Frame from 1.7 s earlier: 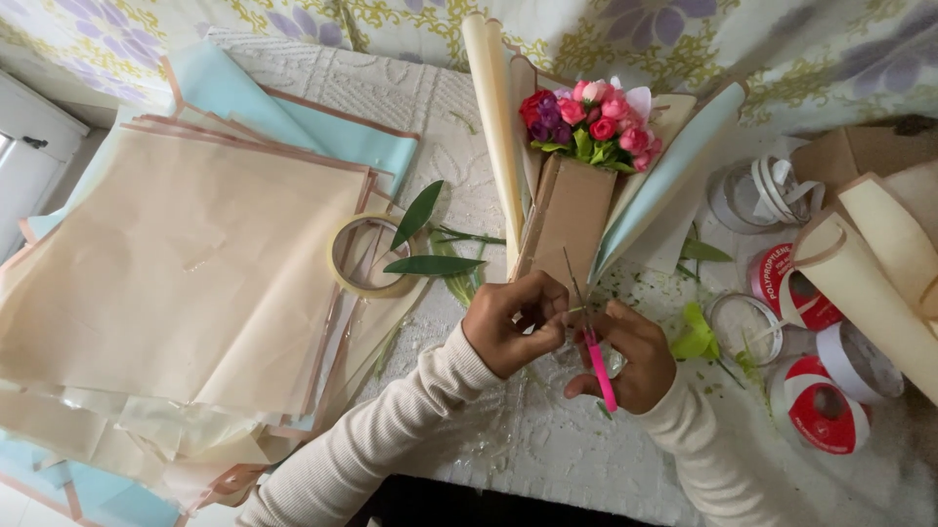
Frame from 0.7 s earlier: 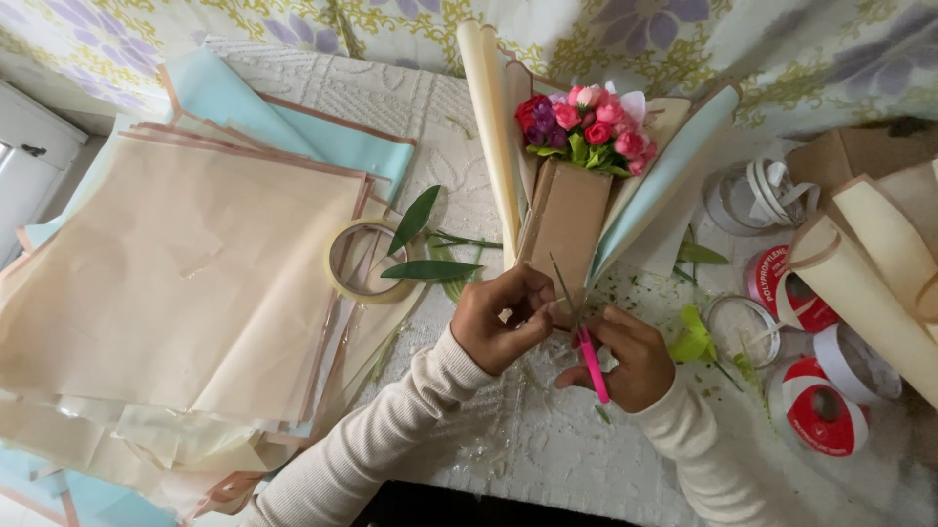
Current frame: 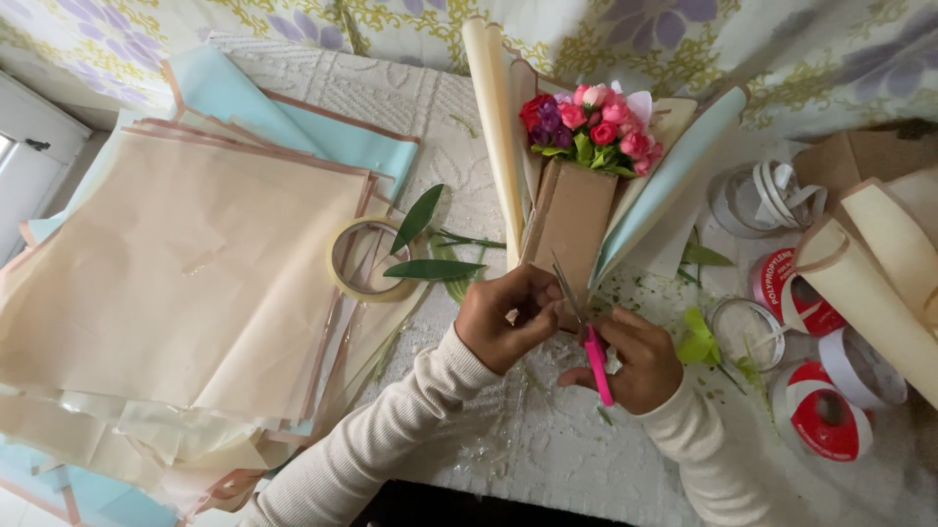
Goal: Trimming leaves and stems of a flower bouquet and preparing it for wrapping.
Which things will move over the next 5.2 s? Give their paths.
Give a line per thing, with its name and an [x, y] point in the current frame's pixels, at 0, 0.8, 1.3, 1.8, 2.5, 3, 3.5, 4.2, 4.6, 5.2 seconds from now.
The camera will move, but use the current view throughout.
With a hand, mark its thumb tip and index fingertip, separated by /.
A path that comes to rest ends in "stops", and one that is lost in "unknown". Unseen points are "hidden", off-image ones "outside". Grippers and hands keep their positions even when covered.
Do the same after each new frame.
right hand: [557, 381]/[584, 344] [549, 372]/[581, 338] [548, 373]/[580, 339] [554, 374]/[583, 340] [549, 373]/[580, 337] [544, 381]/[577, 339] [545, 372]/[578, 338] [546, 372]/[577, 338] [543, 382]/[574, 339] [539, 368]/[573, 336]

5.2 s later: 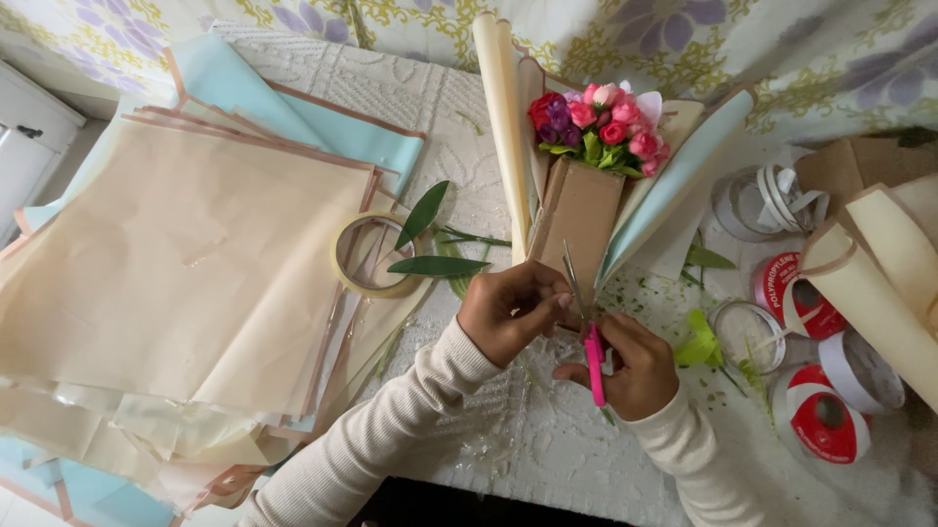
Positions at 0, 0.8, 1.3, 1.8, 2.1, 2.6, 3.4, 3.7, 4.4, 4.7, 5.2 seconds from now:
pink-handled scissors: [589, 328] [586, 330] [585, 334] [589, 329] [620, 312] [650, 287] [656, 284] [673, 302] [641, 244] [628, 240] [626, 252]
thin light green stem piece: hidden hidden hidden hidden hidden hidden hidden [659, 263] [631, 206] [624, 220] [621, 231]
left hand: [572, 300]/[571, 296] [567, 305]/[569, 299] [568, 303]/[566, 297] [561, 299]/[561, 297] [534, 284]/[544, 283] [539, 289]/[529, 287] [562, 365]/[572, 361] [637, 254]/[657, 246] [621, 222]/[631, 202] [611, 216]/[620, 213] [604, 227]/[616, 227]
right hand: [545, 368]/[579, 336] [542, 376]/[574, 341] [544, 387]/[571, 345] [557, 368]/[589, 344] [579, 354]/[604, 327] [602, 316]/[623, 303] [609, 312]/[630, 296] [622, 349]/[650, 269] [588, 275]/[624, 222] [578, 290]/[607, 245] [579, 306]/[601, 264]

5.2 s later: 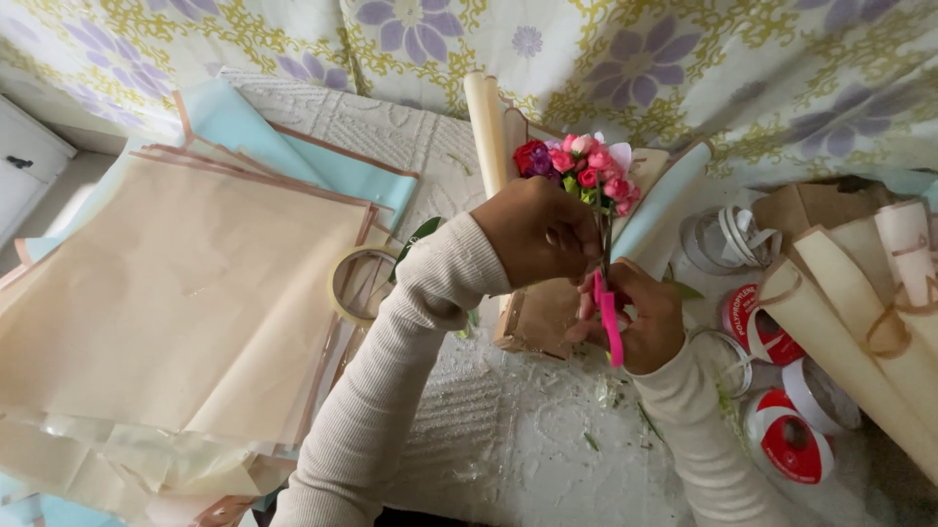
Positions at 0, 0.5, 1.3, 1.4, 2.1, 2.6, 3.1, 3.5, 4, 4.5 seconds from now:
thin light green stem piece: [596, 263] [600, 263] [590, 252] [589, 249] [593, 247] [587, 243] [596, 245] [587, 241] [582, 239] [569, 265]
left hand: [581, 260]/[592, 260] [590, 269]/[596, 263] [582, 254]/[587, 253] [580, 252]/[585, 249] [589, 253]/[590, 245] [578, 246]/[582, 242] [585, 240]/[596, 245] [577, 238]/[586, 239] [570, 236]/[579, 234] [561, 262]/[567, 253]
right hand: [561, 332]/[580, 293] [562, 334]/[588, 290] [561, 311]/[590, 281] [561, 310]/[590, 283] [556, 315]/[591, 278] [558, 305]/[590, 283] [561, 307]/[594, 274] [561, 302]/[596, 279] [564, 299]/[594, 282] [571, 335]/[600, 299]

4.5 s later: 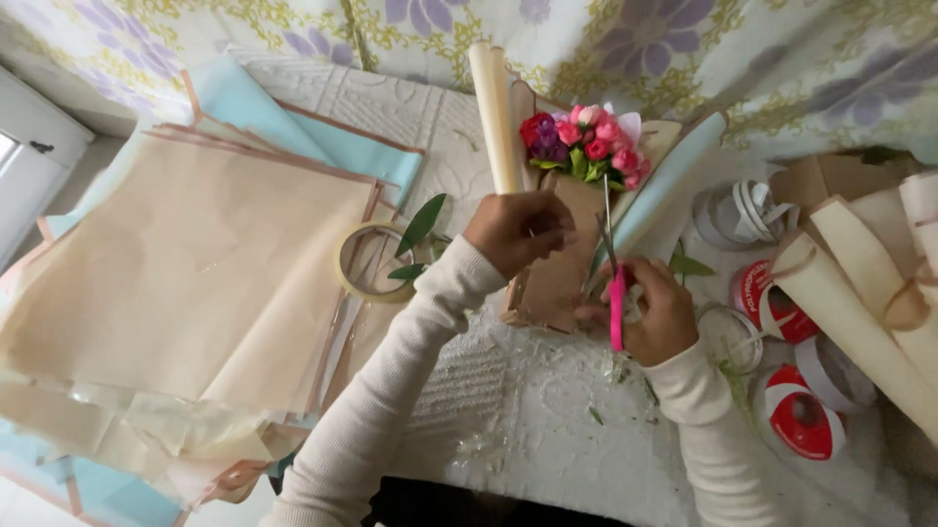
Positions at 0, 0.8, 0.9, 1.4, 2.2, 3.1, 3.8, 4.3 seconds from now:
pink-handled scissors: [616, 272] [599, 293] [600, 293] [597, 296] stops
thin light green stem piece: [573, 239] [581, 274] [581, 273] [573, 265] [575, 267] [580, 274] [576, 271] [573, 265]
left hand: [565, 236]/[571, 226] [578, 270]/[578, 263] [577, 271]/[579, 263] [565, 265]/[569, 258] [569, 264]/[572, 258] [576, 272]/[580, 253] [573, 271]/[573, 262] [567, 264]/[566, 256]
right hand: [576, 310]/[605, 274] [566, 333]/[597, 289] [569, 328]/[598, 293] [570, 325]/[596, 300] [570, 325]/[598, 300] [566, 324]/[599, 293] [556, 334]/[594, 301] [559, 324]/[589, 301]

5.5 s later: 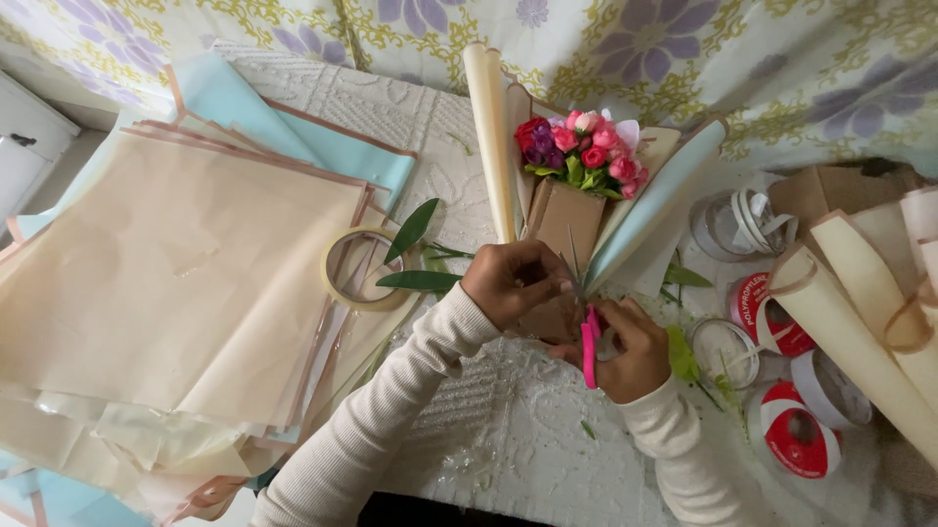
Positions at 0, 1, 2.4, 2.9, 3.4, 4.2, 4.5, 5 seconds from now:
pink-handled scissors: [588, 310] [588, 311] [581, 323] [585, 318] [590, 316] [680, 298] [685, 307] [605, 315]
thin light green stem piece: [572, 287] [557, 260] [559, 274] [564, 270] [569, 272] [601, 305] [607, 324] [600, 303]
left hand: [567, 284]/[567, 278] [557, 260]/[554, 250] [540, 236]/[541, 231] [546, 243]/[543, 236] [544, 240]/[543, 231] [579, 278]/[596, 283] [598, 331]/[597, 343] [600, 300]/[605, 313]
right hand: [550, 348]/[586, 315] [555, 345]/[583, 330] [540, 360]/[575, 328] [545, 352]/[578, 326] [556, 346]/[588, 330] [614, 316]/[632, 300] [620, 322]/[643, 302] [565, 361]/[590, 315]

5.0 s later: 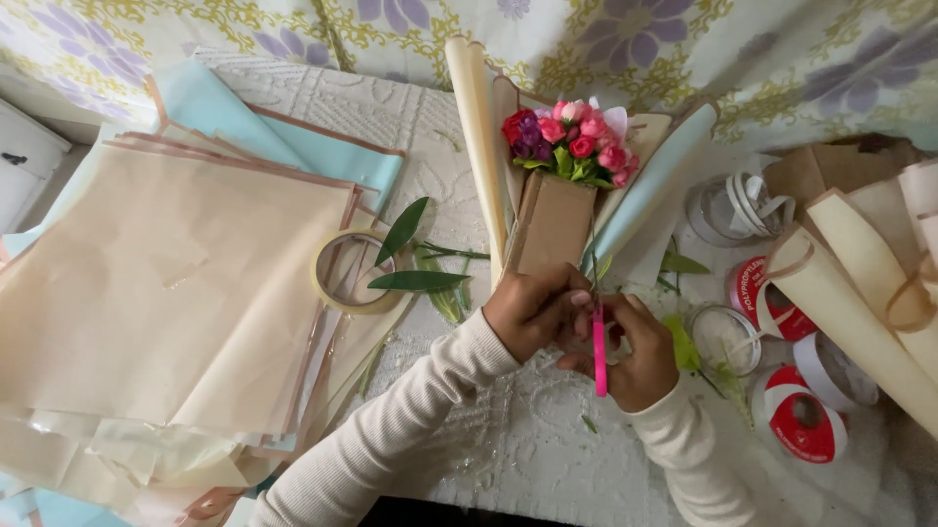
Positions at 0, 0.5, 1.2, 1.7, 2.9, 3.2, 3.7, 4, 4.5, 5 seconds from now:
left hand: [591, 294]/[596, 307] [579, 302]/[588, 310] [579, 299]/[585, 312] [591, 303]/[590, 322] [573, 315]/[578, 322] [571, 310]/[572, 333] [577, 305]/[578, 331] [579, 311]/[579, 310] [578, 315]/[580, 310] [580, 302]/[589, 303]
right hand: [559, 357]/[583, 310] [555, 349]/[582, 313] [560, 346]/[587, 324] [557, 358]/[583, 317] [557, 361]/[582, 332] [555, 360]/[581, 334] [551, 368]/[580, 317] [554, 356]/[587, 316] [555, 357]/[583, 320] [565, 379]/[580, 328]

